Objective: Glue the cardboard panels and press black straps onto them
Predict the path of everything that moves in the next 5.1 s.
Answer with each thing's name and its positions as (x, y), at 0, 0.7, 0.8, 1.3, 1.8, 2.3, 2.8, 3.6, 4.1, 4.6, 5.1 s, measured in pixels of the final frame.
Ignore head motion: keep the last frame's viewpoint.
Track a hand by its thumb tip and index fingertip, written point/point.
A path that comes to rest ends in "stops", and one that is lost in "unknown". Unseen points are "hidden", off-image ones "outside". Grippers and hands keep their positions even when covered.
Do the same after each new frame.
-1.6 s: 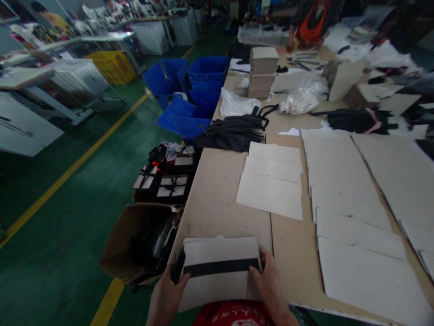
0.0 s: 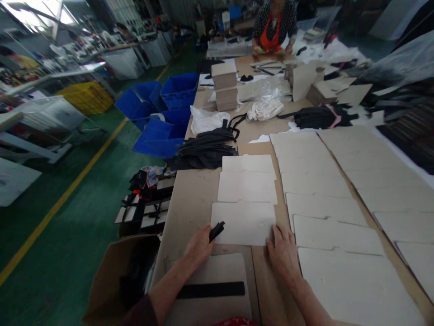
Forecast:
bunch of black straps: (212, 236) (216, 249) (219, 249) (210, 251) (207, 233) (208, 228) (210, 226) (206, 228) (209, 227) (210, 227) (213, 225)
black strap: hidden hidden hidden (236, 244) (244, 224) (242, 222) stops
left hand: (212, 239)/(215, 228) (236, 253)/(235, 255) (238, 254)/(237, 255) (225, 259)/(226, 258) (218, 234)/(216, 233) (219, 228)/(218, 228) (220, 227)/(220, 226) (215, 228)/(215, 227) (216, 225)/(215, 222) stops
right hand: (271, 238)/(273, 226) (236, 234)/(232, 220) (239, 232)/(235, 223) (253, 242)/(253, 241) (269, 224)/(272, 226) (269, 223)/(271, 220) (269, 223)/(271, 220) (269, 223)/(271, 220) (269, 223)/(271, 220) (269, 224)/(271, 220) (269, 224)/(265, 222)

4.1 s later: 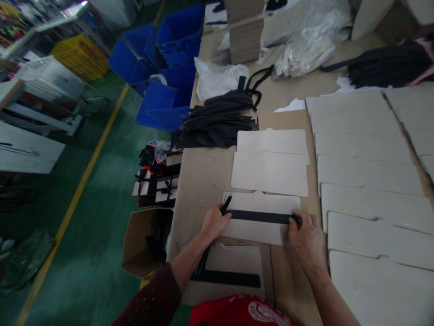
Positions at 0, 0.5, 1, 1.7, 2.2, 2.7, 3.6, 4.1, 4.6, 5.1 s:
tabbed cardboard panel: (261, 217) (261, 217) (261, 217) (261, 217) (258, 228) (212, 278) (207, 322) stops
tabbed cardboard panel: (269, 173) (269, 173) (269, 173) (269, 173) (269, 173) (269, 173) (263, 199) (255, 225) stops
bunch of black straps: (220, 216) (222, 215) (225, 213) (226, 213) (210, 234) (216, 225) (226, 210) (223, 214) (236, 248) (237, 251)
black strap: (261, 217) (261, 217) (260, 216) (261, 216) (257, 222) (216, 269) (212, 275) (212, 275) hidden hidden
right hand: (293, 219)/(295, 214) (293, 219)/(295, 214) (293, 220)/(288, 216) (287, 217)/(292, 214) (290, 222)/(295, 223) (254, 261)/(254, 253) (295, 216)/(295, 205) (277, 230)/(276, 218) (266, 226)/(260, 213) (284, 223)/(282, 229)

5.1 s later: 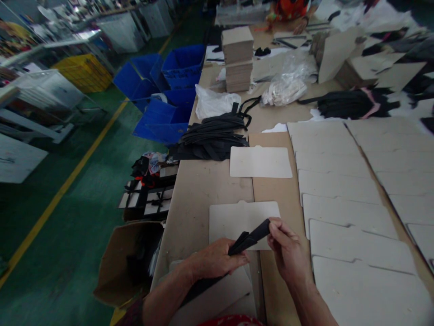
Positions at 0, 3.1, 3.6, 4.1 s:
bunch of black straps: (229, 254) hidden hidden (248, 244)
black strap: (254, 236) outside hidden hidden
right hand: (270, 224)/(269, 231) outside unknown

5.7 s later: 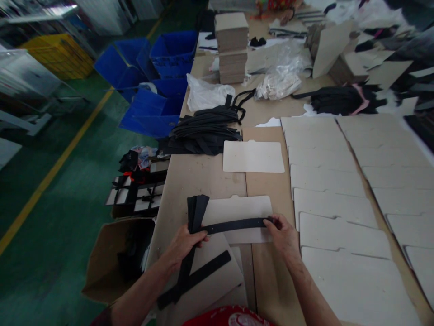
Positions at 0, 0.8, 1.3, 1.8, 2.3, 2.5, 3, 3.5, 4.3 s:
tabbed cardboard panel: (237, 220) (237, 220) (237, 220) (237, 220) (237, 220) (237, 220) (237, 220) (238, 216) (242, 212)
bunch of black straps: (192, 235) (197, 227) (199, 228) (200, 223) (202, 221) (203, 221) (205, 220) (207, 219) (200, 217)
black strap: (235, 225) (237, 218) (240, 219) (239, 219) (240, 220) (240, 220) (239, 219) (240, 218) (242, 206)
left hand: (208, 231)/(205, 229) (210, 223)/(208, 224) (209, 228)/(208, 229) (208, 223)/(209, 220) (208, 223)/(207, 217) (208, 222)/(205, 217) (209, 220)/(209, 219) (213, 221)/(209, 219) (213, 212)/(207, 209)
right hand: (267, 219)/(269, 218) (266, 215)/(268, 213) (266, 215)/(269, 214) (266, 215)/(269, 215) (266, 215)/(269, 215) (266, 215)/(269, 215) (266, 216)/(266, 215) (260, 216)/(265, 214) (262, 206)/(265, 201)

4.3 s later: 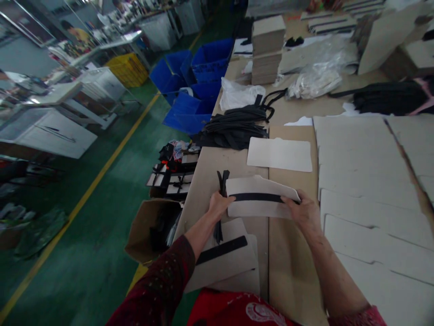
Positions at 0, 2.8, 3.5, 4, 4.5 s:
tabbed cardboard panel: (262, 197) (223, 235) stops
tabbed cardboard panel: (279, 154) (279, 154) (270, 173) (263, 201) (263, 201)
bunch of black straps: (221, 200) (194, 195) (234, 184) (224, 213) (240, 228)
black strap: (261, 197) hidden (221, 245) stops
left hand: (233, 198)/(229, 195) (198, 193)/(199, 194) (239, 183)/(243, 177) (238, 209)/(240, 215) (258, 229)/(256, 238)
right hand: (282, 198)/(286, 196) (290, 183)/(295, 175) (299, 189)/(297, 183) (280, 219)/(275, 217) (265, 214)/(264, 201)

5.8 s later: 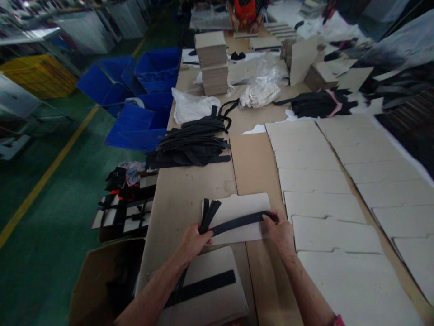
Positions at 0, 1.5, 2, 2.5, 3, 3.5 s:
bunch of black straps: (201, 231) (202, 229) (202, 222) (203, 221) (203, 217) (208, 221)
left hand: (211, 232)/(211, 231) (211, 231)/(212, 230) (209, 222)/(207, 220) (209, 221)/(207, 219) (209, 222)/(204, 214) (214, 221)/(210, 220)

